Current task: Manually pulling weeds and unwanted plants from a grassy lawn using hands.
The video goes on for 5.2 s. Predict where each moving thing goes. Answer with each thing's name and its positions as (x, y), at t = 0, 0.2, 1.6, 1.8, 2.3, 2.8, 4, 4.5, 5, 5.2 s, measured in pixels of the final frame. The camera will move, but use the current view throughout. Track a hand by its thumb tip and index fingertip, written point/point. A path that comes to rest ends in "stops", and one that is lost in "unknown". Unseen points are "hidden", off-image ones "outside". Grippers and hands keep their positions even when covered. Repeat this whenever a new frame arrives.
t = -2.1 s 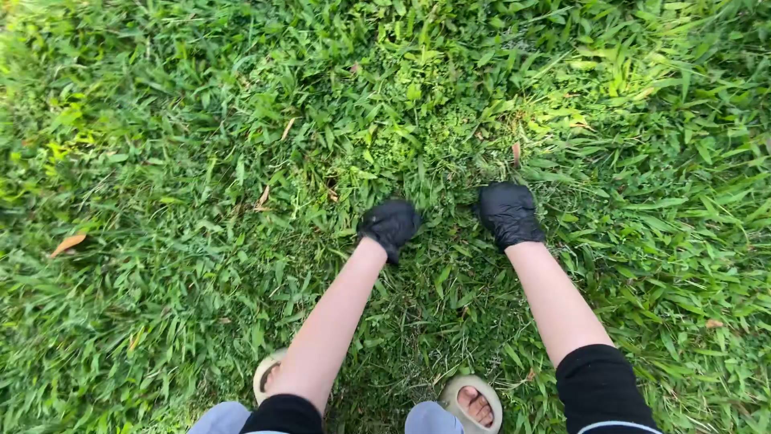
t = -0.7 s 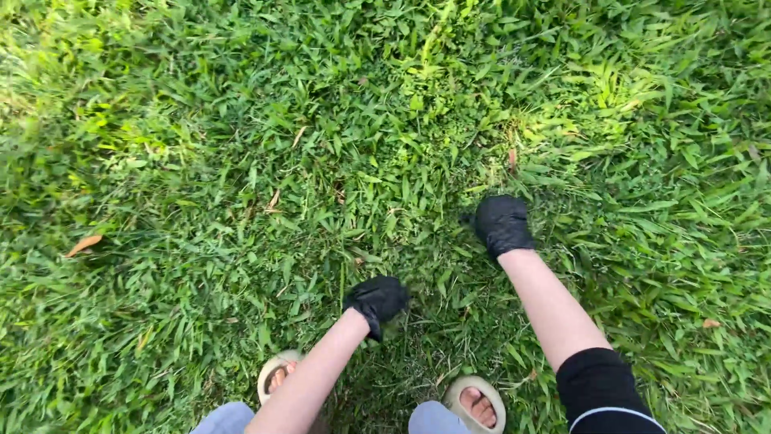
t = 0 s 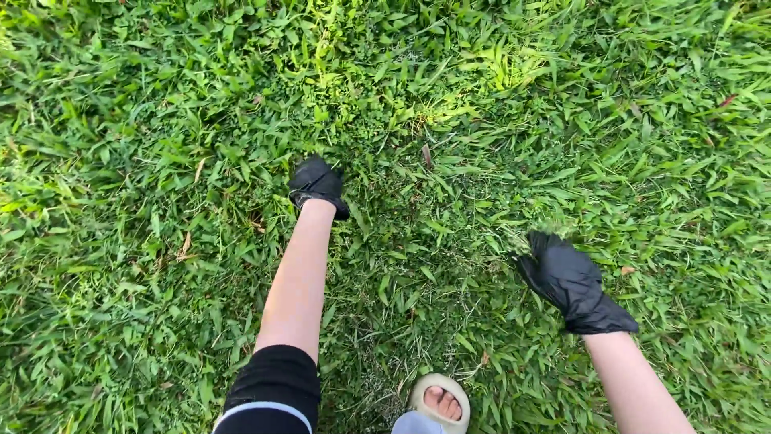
tuft of green grass leaves: hidden hidden (333, 189) (335, 199) (304, 164) hidden hidden hidden hidden hidden
small leafy weed sprigs: hidden hidden hidden hidden hidden hidden hidden (468, 132) (433, 130) hidden
left hand: (345, 171)/(312, 164) (331, 180)/(323, 181) (327, 189)/(327, 177) (332, 203)/(335, 194) (300, 166)/(293, 143) (330, 186)/(333, 167) (325, 221)/(320, 224) (305, 177)/(301, 155) (301, 215)/(302, 200) (306, 215)/(303, 202)
right hand: (511, 256)/(527, 239) (445, 213)/(484, 203) (373, 191)/(374, 184) (384, 191)/(380, 186) (407, 200)/(391, 169) (371, 185)/(369, 172) (369, 149)/(363, 137) (466, 124)/(456, 120) (415, 115)/(421, 106) (361, 113)/(361, 95)

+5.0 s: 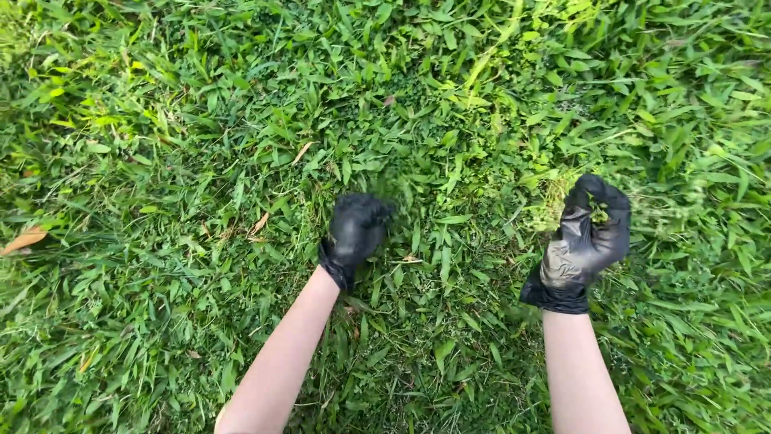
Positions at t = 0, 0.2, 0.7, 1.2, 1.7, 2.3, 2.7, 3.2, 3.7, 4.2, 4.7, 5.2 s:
handful of grass blades: hidden hidden hidden (527, 216) (586, 167) hidden hidden hidden hidden hidden hidden hidden
left hand: (390, 230)/(398, 216) (398, 234)/(402, 221) (449, 132)/(446, 104) (441, 143)/(439, 122) (436, 190)/(429, 185) (409, 222)/(410, 188) (407, 220)/(412, 189) (417, 222)/(414, 199) (421, 269)/(422, 242) (421, 288)/(420, 282) (421, 312)/(432, 300) (417, 317)/(432, 309)
right hand: (583, 187)/(595, 179) (511, 154)/(522, 135) (497, 191)/(501, 181) (543, 204)/(551, 190) (596, 174)/(581, 165) (496, 204)/(495, 194) (579, 264)/(584, 260) (586, 218)/(573, 211) (531, 307)/(523, 292) (445, 304)/(441, 277) (529, 322)/(532, 312) (578, 302)/(582, 309)

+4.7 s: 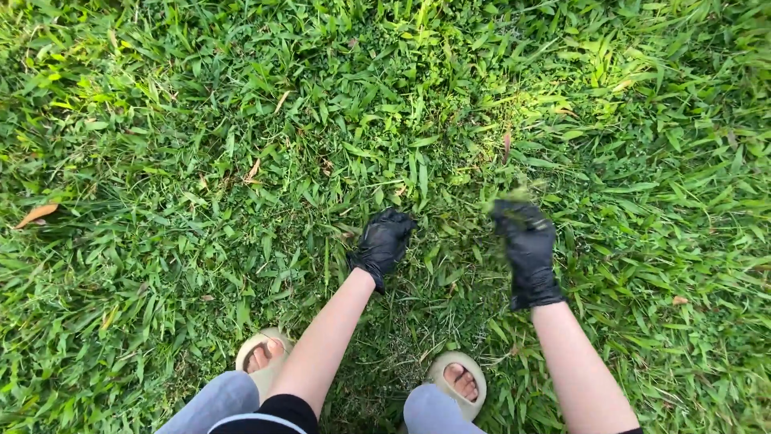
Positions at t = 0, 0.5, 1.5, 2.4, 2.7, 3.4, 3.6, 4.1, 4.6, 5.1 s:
clump of grass and weeds: hidden hidden hidden hidden (403, 214) (387, 225) hidden hidden hidden hidden
left hand: (407, 237)/(414, 224) (404, 242)/(416, 233) (400, 236)/(409, 237) (393, 237)/(411, 235) (397, 227)/(398, 223) (396, 196)/(384, 209) (409, 171)/(396, 171) (327, 145)/(331, 133) (396, 105)/(375, 97) (351, 112)/(340, 107)
right hand: (496, 212)/(498, 204) (538, 196)/(544, 206) (662, 201)/(656, 212) (675, 286)/(675, 286) (571, 227)/(583, 228) (593, 245)/(578, 246) (593, 227)/(572, 227) (627, 0)/(601, 47) (498, 136)/(488, 98) (514, 144)/(533, 135)

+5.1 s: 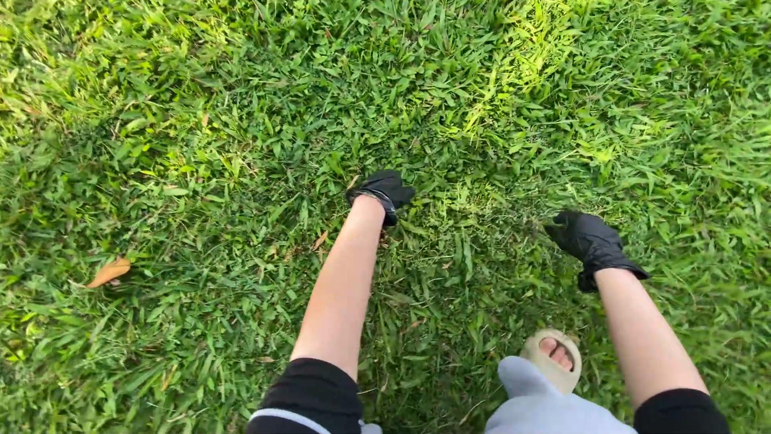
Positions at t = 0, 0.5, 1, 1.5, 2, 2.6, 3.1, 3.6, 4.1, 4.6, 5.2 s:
left hand: (414, 195)/(399, 188) (435, 204)/(417, 209) (428, 170)/(411, 174) (431, 148)/(419, 136) (421, 149)/(422, 146) (429, 160)/(431, 155) (417, 151)/(415, 156) (414, 154)/(411, 149) (401, 163)/(399, 165) (415, 187)/(407, 184) (415, 154)/(403, 152)
right hand: (545, 230)/(557, 221) (549, 181)/(549, 168) (574, 176)/(570, 172) (454, 146)/(449, 137) (439, 157)/(439, 146) (447, 155)/(445, 120) (476, 173)/(482, 162) (470, 159)/(484, 139) (513, 182)/(513, 173) (460, 134)/(468, 118) (455, 150)/(459, 142)

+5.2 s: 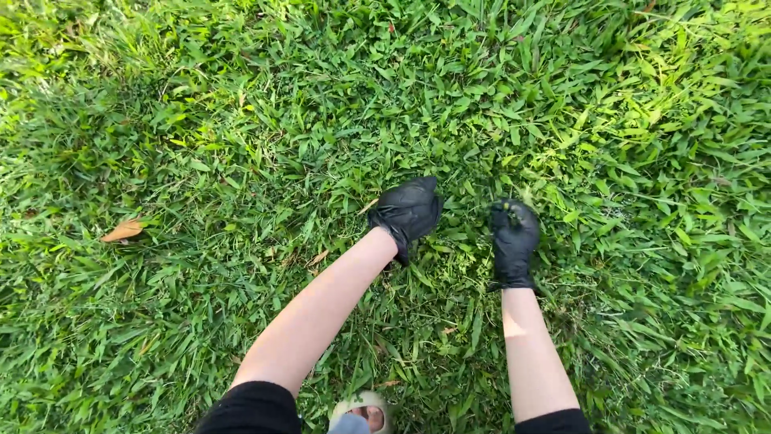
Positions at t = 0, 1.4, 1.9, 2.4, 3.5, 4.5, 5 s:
small clump of green weeds: hidden hidden (589, 199) (595, 147) hidden hidden hidden
left hand: (440, 197)/(428, 190) (490, 219)/(496, 191) (513, 182)/(509, 165) (505, 183)/(502, 171) (520, 172)/(506, 159) (406, 144)/(359, 105) (366, 175)/(360, 175)
right hand: (493, 203)/(502, 195) (638, 218)/(647, 203) (573, 210)/(586, 192) (578, 162)/(611, 137) (554, 188)/(566, 190) (542, 185)/(548, 192) (523, 245)/(527, 249)

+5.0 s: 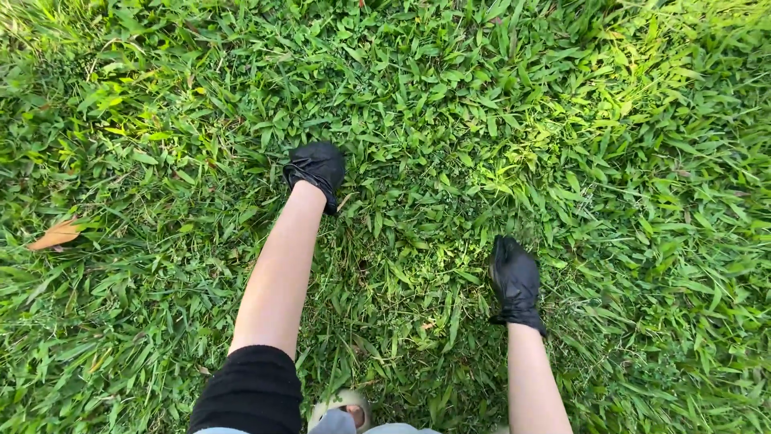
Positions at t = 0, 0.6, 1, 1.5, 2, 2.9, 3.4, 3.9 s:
clump of grass and weeds: hidden hidden hidden (332, 216) (347, 246) hidden hidden hidden
left hand: (334, 163)/(327, 162) (331, 271)/(329, 266) (306, 279)/(297, 279) (351, 232)/(338, 234) (335, 280)/(338, 275) (230, 158)/(218, 151) (291, 209)/(292, 209) (278, 254)/(277, 243)
right hand: (497, 236)/(499, 240) (419, 216)/(434, 192) (378, 251)/(372, 241) (421, 279)/(418, 268) (416, 271)/(413, 262) (389, 242)/(405, 206) (397, 235)/(409, 200) (407, 235)/(406, 219)

